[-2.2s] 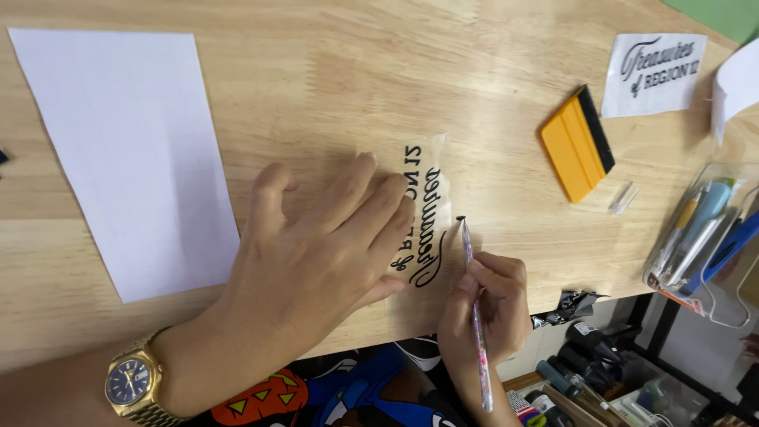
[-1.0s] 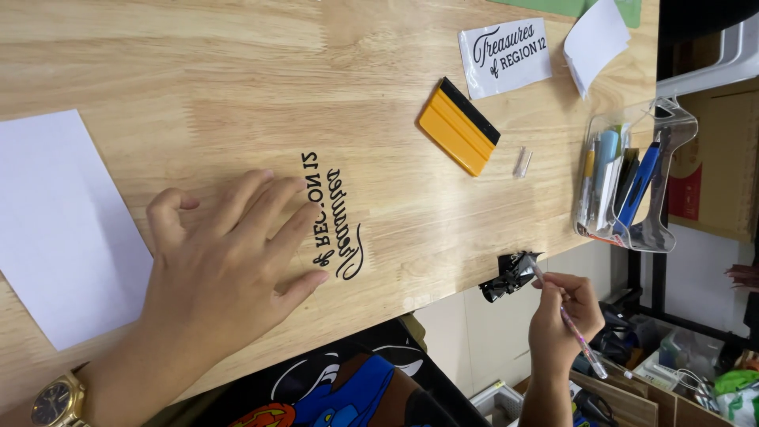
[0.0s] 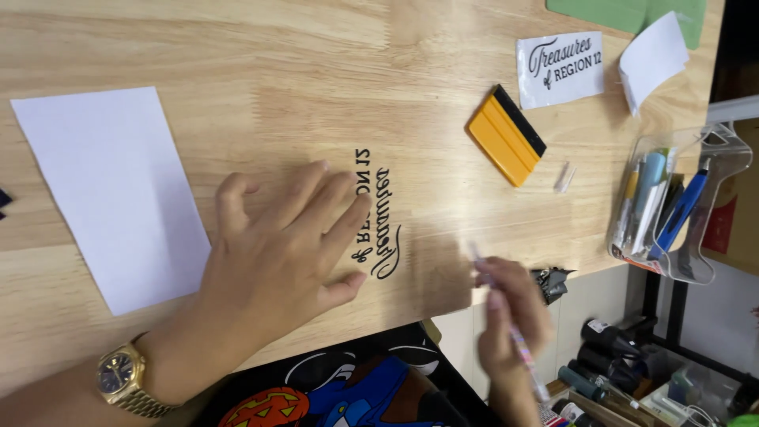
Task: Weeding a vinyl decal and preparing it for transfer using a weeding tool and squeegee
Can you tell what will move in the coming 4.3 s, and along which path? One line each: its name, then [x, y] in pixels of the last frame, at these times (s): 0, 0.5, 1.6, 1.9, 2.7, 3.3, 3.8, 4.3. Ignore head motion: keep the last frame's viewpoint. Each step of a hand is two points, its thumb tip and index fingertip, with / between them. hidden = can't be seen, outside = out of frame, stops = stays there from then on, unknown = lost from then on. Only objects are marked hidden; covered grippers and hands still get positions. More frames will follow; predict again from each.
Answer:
patterned weeding pen: [512, 326] [426, 324] [412, 320] [422, 323] [610, 345] [632, 343] [608, 334] [610, 348]
clear decal with black lettering: [375, 215] [374, 210] [374, 210] [377, 213] [355, 198] [368, 193] stops
left hand: [357, 265]/[358, 194] [358, 267]/[355, 187] [356, 274]/[356, 181] [358, 278]/[355, 182] [345, 251]/[353, 186] [352, 256]/[343, 208] [351, 242]/[333, 224] [351, 243]/[327, 234]
right hand: [498, 290]/[484, 274] [410, 284]/[402, 281] [405, 278]/[395, 276] [415, 287]/[410, 283] [602, 315]/[587, 306] [614, 316]/[609, 302] [595, 313]/[585, 303] [598, 317]/[591, 313]

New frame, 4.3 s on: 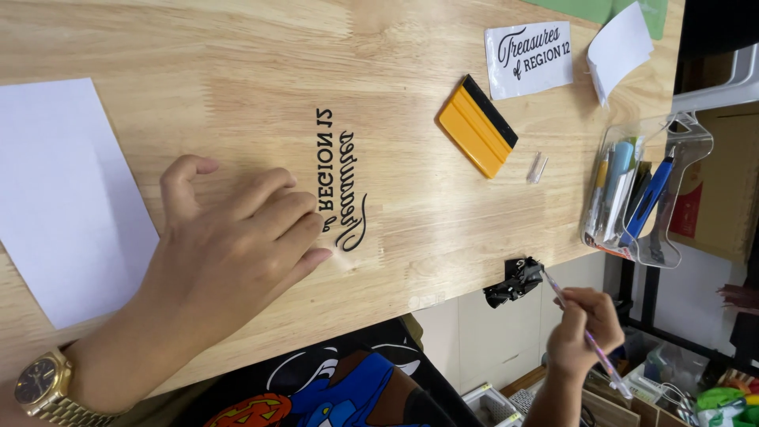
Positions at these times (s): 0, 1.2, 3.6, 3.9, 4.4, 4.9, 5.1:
patterned weeding pen: [586, 332] [591, 331] [433, 200] stops
white rectangular backing sheet: [66, 199] [66, 199] [66, 199] [122, 227] [306, 335] [335, 255] [351, 215]
left hand: [322, 238]/[295, 230] [335, 254]/[301, 229] unknown
right hand: [575, 303]/[567, 300] [568, 292]/[559, 287] [511, 207]/[500, 206] [519, 193]/[511, 196] [450, 328]/[434, 236] [391, 292]/[389, 277] [406, 256]/[404, 239]

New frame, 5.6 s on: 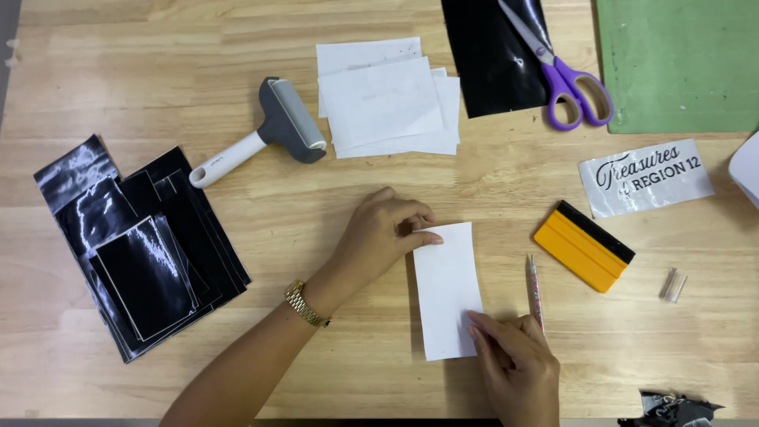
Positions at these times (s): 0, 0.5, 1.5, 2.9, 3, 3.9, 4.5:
clear decal with black lettering: hidden hidden hidden hidden hidden [404, 399] [399, 342]
white rectangular backing sheet: [448, 291] [447, 289] [444, 284] [430, 298] [425, 297] [401, 402] [396, 343]
left hand: [441, 244]/[431, 228] [439, 243]/[427, 228] [476, 357]/[484, 288] [439, 397]/[454, 375] [437, 401]/[454, 371] [329, 378]/[330, 369] [328, 341]/[303, 321]
right hand: [474, 329]/[472, 311] [472, 330]/[470, 311] [470, 338]/[466, 319] [404, 324]/[411, 256] [397, 300]/[409, 236] [502, 421]/[438, 315] [478, 319]/[462, 334]

